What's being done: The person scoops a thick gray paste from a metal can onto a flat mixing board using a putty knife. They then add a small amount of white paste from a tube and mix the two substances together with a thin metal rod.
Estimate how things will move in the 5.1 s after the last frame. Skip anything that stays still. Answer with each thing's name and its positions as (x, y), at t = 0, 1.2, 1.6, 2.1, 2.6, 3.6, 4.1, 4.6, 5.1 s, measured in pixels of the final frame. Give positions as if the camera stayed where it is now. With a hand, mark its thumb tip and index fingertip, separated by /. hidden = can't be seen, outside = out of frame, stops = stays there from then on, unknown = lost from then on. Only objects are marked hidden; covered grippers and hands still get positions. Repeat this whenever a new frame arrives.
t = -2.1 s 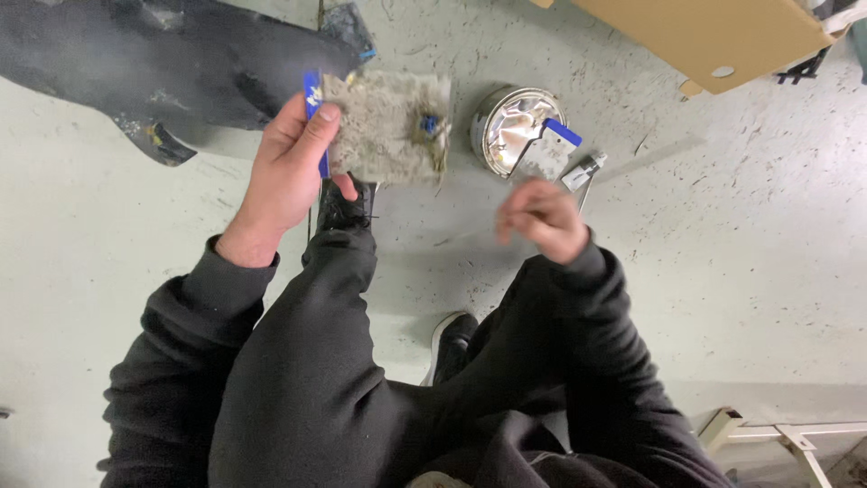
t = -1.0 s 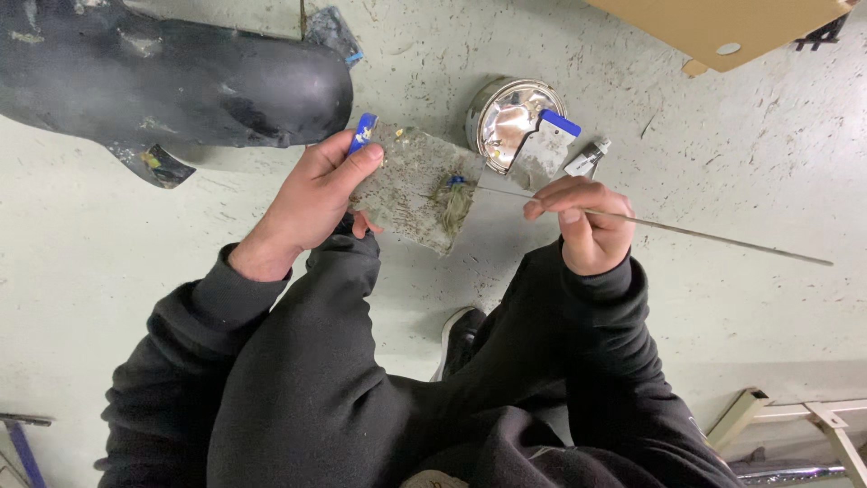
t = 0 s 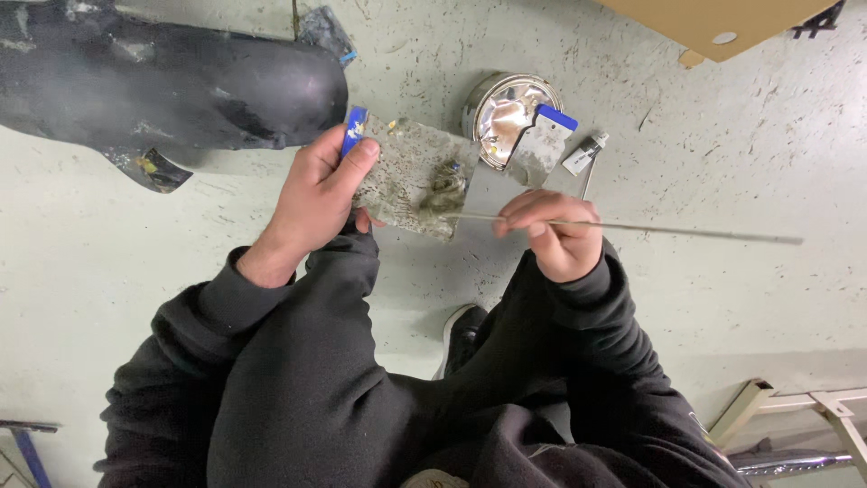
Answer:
wide putty knife with blue handle: (406, 174) (401, 169) (400, 168) (400, 173) (399, 172) (390, 159) (409, 176) (400, 171) (398, 174)
thin metal rod: (618, 228) (608, 226) (641, 224) (619, 231) (608, 217) (625, 237) (550, 254) (537, 238) (536, 238)
left hand: (369, 143)/(367, 172) (364, 143)/(369, 168) (357, 141)/(362, 164) (363, 142)/(363, 171) (361, 141)/(360, 171) (350, 137)/(355, 151) (385, 149)/(377, 174) (375, 144)/(369, 171) (371, 144)/(367, 172)
right hand: (529, 220)/(508, 225) (512, 216)/(495, 218) (563, 198)/(543, 200) (544, 196)/(523, 197) (532, 195)/(509, 195) (663, 256)/(620, 200) (611, 288)/(596, 271) (497, 222)/(480, 211) (498, 222)/(479, 214)

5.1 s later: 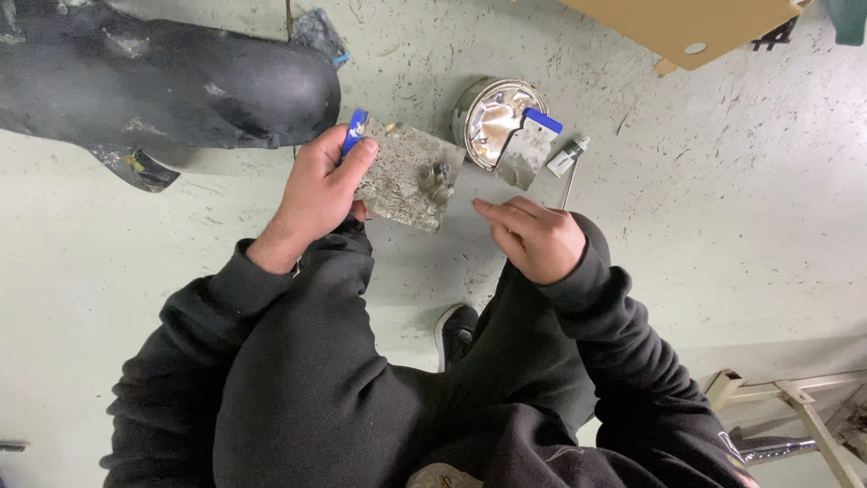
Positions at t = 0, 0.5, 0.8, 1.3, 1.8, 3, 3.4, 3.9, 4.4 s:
thin metal rod: (531, 232) (534, 216) (533, 225) (524, 234) (536, 220) (543, 228) (538, 217) (561, 232) (556, 228)
right hand: (493, 217)/(476, 210) (499, 201)/(480, 190) (495, 213)/(477, 204) (475, 218)/(474, 210) (483, 206)/(489, 190) (483, 207)/(486, 212) (485, 196)/(484, 197) (498, 223)/(499, 227) (497, 205)/(500, 212)

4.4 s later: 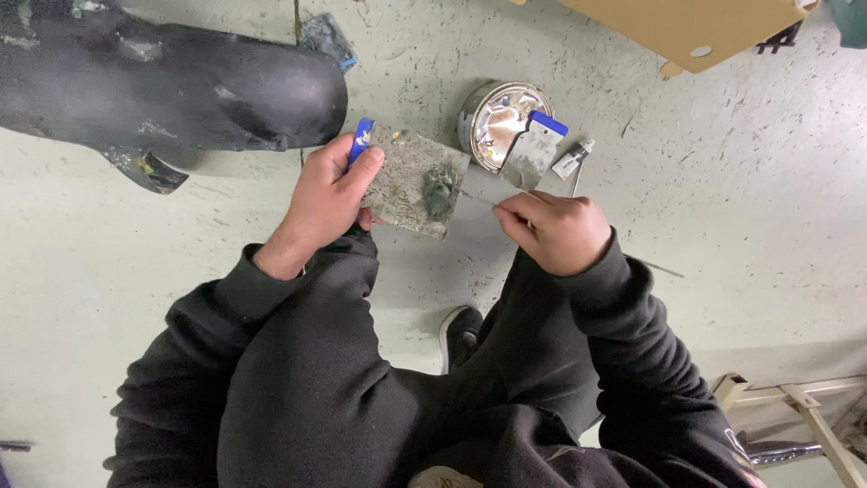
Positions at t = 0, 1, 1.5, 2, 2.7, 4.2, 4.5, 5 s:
thin metal rod: (562, 230) (554, 250) (558, 242) (548, 235) (553, 234) (566, 206) (560, 213) (565, 234)
left hand: (375, 151)/(371, 177) (377, 150)/(370, 179) (379, 150)/(374, 177) (386, 156)/(381, 185) (384, 154)/(377, 183) (391, 158)/(383, 186) (392, 159)/(384, 188) (377, 153)/(375, 175)
right hand: (504, 208)/(507, 215) (488, 229)/(491, 239) (503, 214)/(504, 219) (495, 208)/(494, 211) (494, 224)/(494, 220) (508, 199)/(516, 203) (499, 212)/(513, 201) (514, 215)/(524, 225)

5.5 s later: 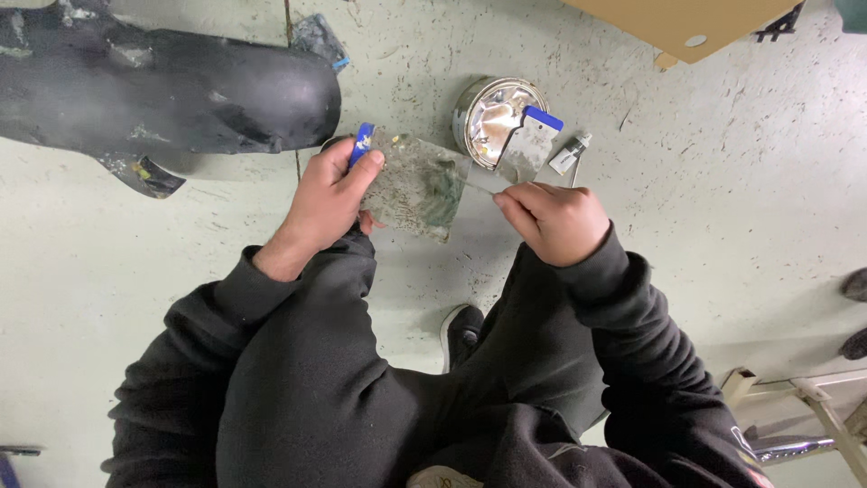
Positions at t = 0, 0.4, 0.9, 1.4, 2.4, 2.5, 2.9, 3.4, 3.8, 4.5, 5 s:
thin metal rod: (555, 224) (555, 229) (559, 224) (543, 235) (554, 229) (557, 233) (559, 244) (551, 243) (551, 241) (551, 249) (561, 238)
right hand: (507, 197)/(509, 205) (497, 213)/(508, 222) (504, 202)/(501, 198) (485, 220)/(478, 217) (504, 209)/(497, 207) (506, 209)/(502, 209) (498, 226)/(501, 236) (497, 226)/(492, 227) (497, 223)/(494, 230) (500, 229)/(499, 229) (508, 209)/(509, 215)

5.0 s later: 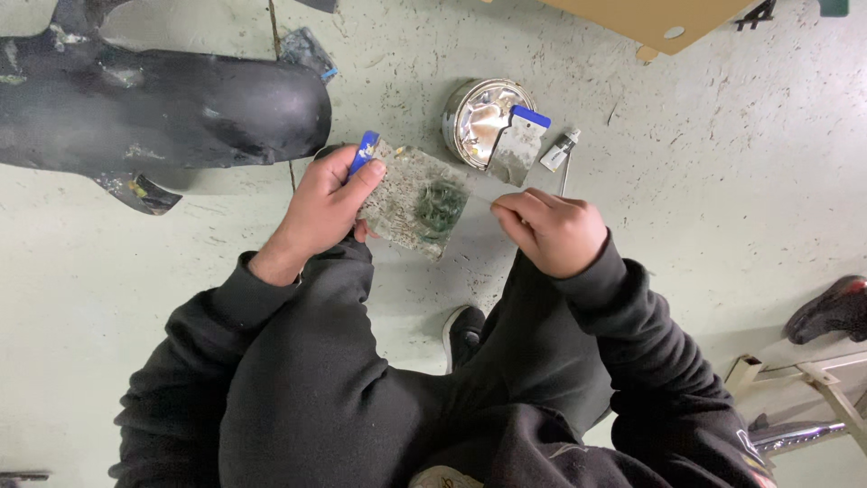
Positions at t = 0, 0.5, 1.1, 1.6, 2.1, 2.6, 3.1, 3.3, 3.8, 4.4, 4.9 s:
thin metal rod: (553, 230) (552, 245) (562, 239) (546, 245) (547, 237) (541, 251) (560, 243) (550, 244) (567, 245) (554, 244) (552, 243)
right hand: (499, 205)/(500, 211) (493, 230)/(494, 236) (504, 224)/(506, 229) (492, 227)/(491, 230) (494, 223)/(494, 216) (489, 241)/(482, 238) (499, 232)/(502, 236) (491, 235)/(491, 242) (500, 235)/(505, 242) (501, 231)/(501, 234) (499, 223)/(498, 225)

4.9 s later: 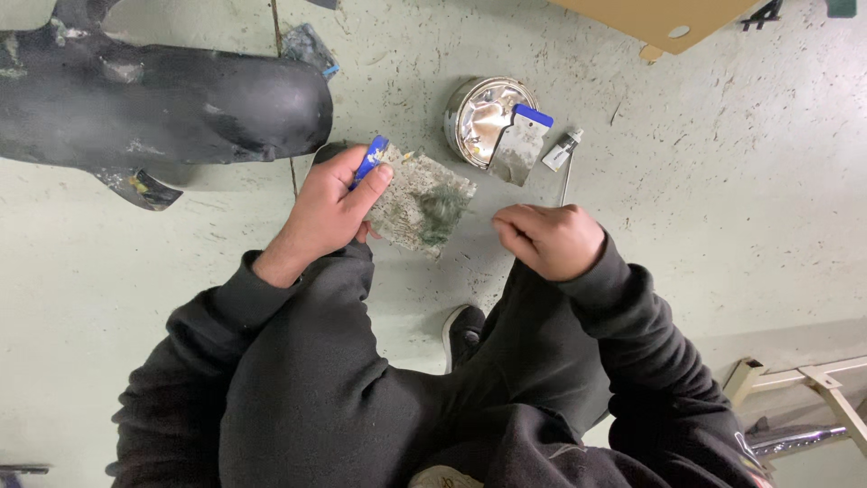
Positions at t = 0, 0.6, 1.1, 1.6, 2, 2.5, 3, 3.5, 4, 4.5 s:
wide putty knife with blue handle: (410, 198) (410, 191) (412, 193) (416, 201) (411, 194) (405, 185) (405, 187) (403, 186) (400, 181) (407, 189)
thin metal rod: (553, 244) (554, 246) (551, 247) (544, 256) (551, 255) (559, 237) (533, 242) (556, 236) (558, 245) (555, 228)
right hand: (500, 223)/(499, 225) (504, 228)/(505, 232) (502, 224)/(498, 225) (488, 245)/(485, 249) (497, 241)/(498, 245) (497, 231)/(494, 231) (485, 238)/(481, 238) (503, 223)/(499, 221) (497, 237)/(496, 241) (502, 214)/(497, 214)

